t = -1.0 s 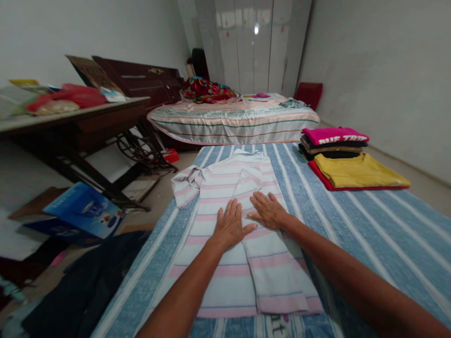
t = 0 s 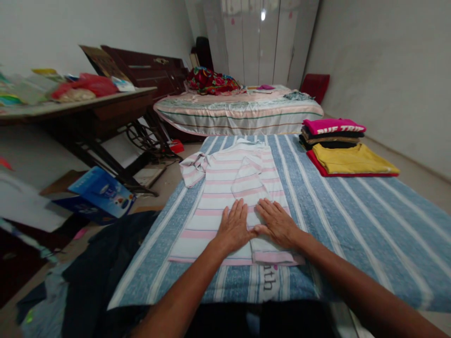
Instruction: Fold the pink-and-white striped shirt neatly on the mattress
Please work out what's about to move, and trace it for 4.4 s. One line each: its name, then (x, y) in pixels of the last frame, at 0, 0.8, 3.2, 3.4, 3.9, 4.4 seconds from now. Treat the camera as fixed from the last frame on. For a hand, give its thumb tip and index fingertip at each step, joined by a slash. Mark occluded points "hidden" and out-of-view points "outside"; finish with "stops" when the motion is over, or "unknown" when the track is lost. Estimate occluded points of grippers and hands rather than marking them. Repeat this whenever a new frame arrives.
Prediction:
left hand: (259, 230)/(247, 207) (255, 230)/(248, 207) (268, 211)/(268, 209) (271, 211)/(268, 209) (273, 212)/(270, 208) (263, 216)/(262, 207)
right hand: (255, 231)/(257, 209) (254, 259)/(265, 224) unknown

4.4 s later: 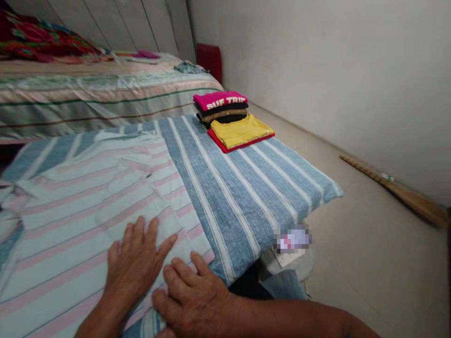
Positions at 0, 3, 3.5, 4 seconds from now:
pink-and-white striped shirt: (113, 208) (153, 215) (156, 218) (130, 222)
right hand: outside/(159, 293) (147, 88)/(131, 83) (150, 63)/(122, 55) (198, 112)/(187, 110)

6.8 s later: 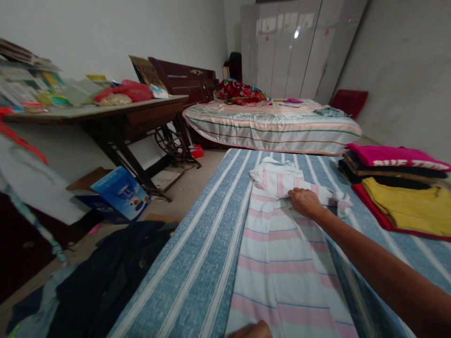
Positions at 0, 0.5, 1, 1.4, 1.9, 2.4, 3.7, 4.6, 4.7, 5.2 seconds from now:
pink-and-white striped shirt: (282, 233) (284, 236) (285, 244) (286, 246) (285, 246) (280, 235) (280, 210) (276, 207) (276, 207) (274, 203)
right hand: (294, 197)/(293, 198) (296, 197)/(296, 198) (271, 239)/(268, 235) (278, 225)/(272, 221) (275, 209)/(273, 210) (273, 212)/(271, 213) (251, 164)/(253, 165) (261, 166)/(256, 162) (260, 167)/(255, 162) (277, 168)/(275, 166)

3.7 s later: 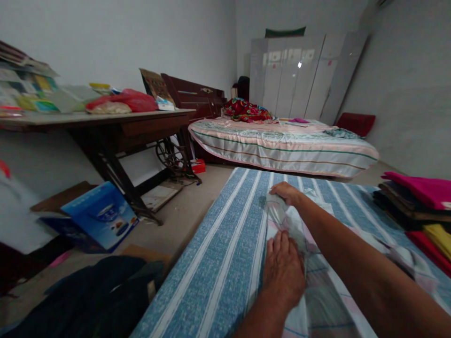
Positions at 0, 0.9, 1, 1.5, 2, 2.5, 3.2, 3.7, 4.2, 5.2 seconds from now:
pink-and-white striped shirt: (314, 268) (303, 257) (303, 256) (300, 250) (303, 251) stops
left hand: (301, 257)/(294, 241) (270, 210)/(273, 208) (268, 202)/(270, 199) (274, 193)/(270, 189) (271, 193)/(271, 192) (270, 192)/(270, 192) (272, 193)/(271, 191) (272, 193)/(271, 192) (282, 193)/(282, 193) (287, 201)/(286, 200)
right hand: (267, 190)/(268, 191) (279, 194)/(272, 187) (278, 195)/(272, 187) (302, 199)/(299, 196) (338, 222)/(341, 227) (370, 224)/(373, 233) (333, 222)/(336, 225) (293, 197)/(293, 196) (293, 197)/(293, 200) (294, 205)/(293, 210)

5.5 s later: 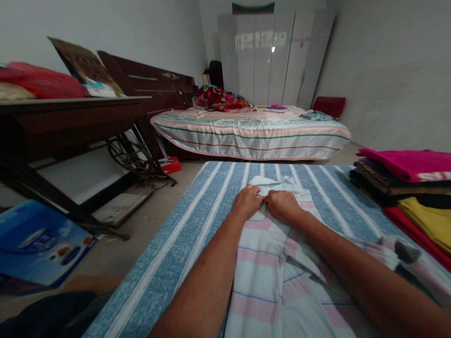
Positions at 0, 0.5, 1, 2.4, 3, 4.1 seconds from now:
pink-and-white striped shirt: (284, 255) (284, 256) (282, 260) (285, 281) (298, 299) (307, 321)
left hand: (262, 198)/(261, 196) (262, 198)/(262, 195) (263, 195)/(262, 195) (281, 216)/(270, 203) (298, 241)/(291, 226) (299, 274)/(309, 270)
right hand: (270, 200)/(269, 204) (257, 181)/(254, 186) (280, 206)/(277, 204) (349, 230)/(344, 231) (420, 289)/(411, 257) outside

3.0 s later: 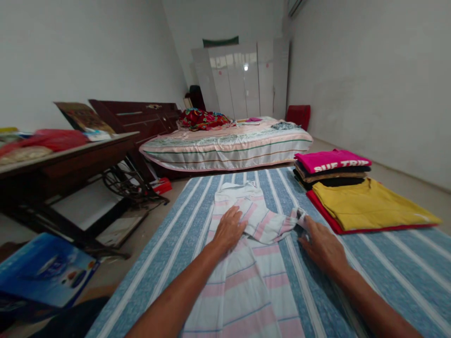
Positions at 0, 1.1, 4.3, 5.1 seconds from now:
left hand: (245, 223)/(243, 215) (244, 241)/(251, 239) (249, 207)/(246, 208) (248, 209)/(245, 207)
right hand: (306, 236)/(306, 220) (363, 259)/(347, 244) outside (261, 227)/(266, 224)

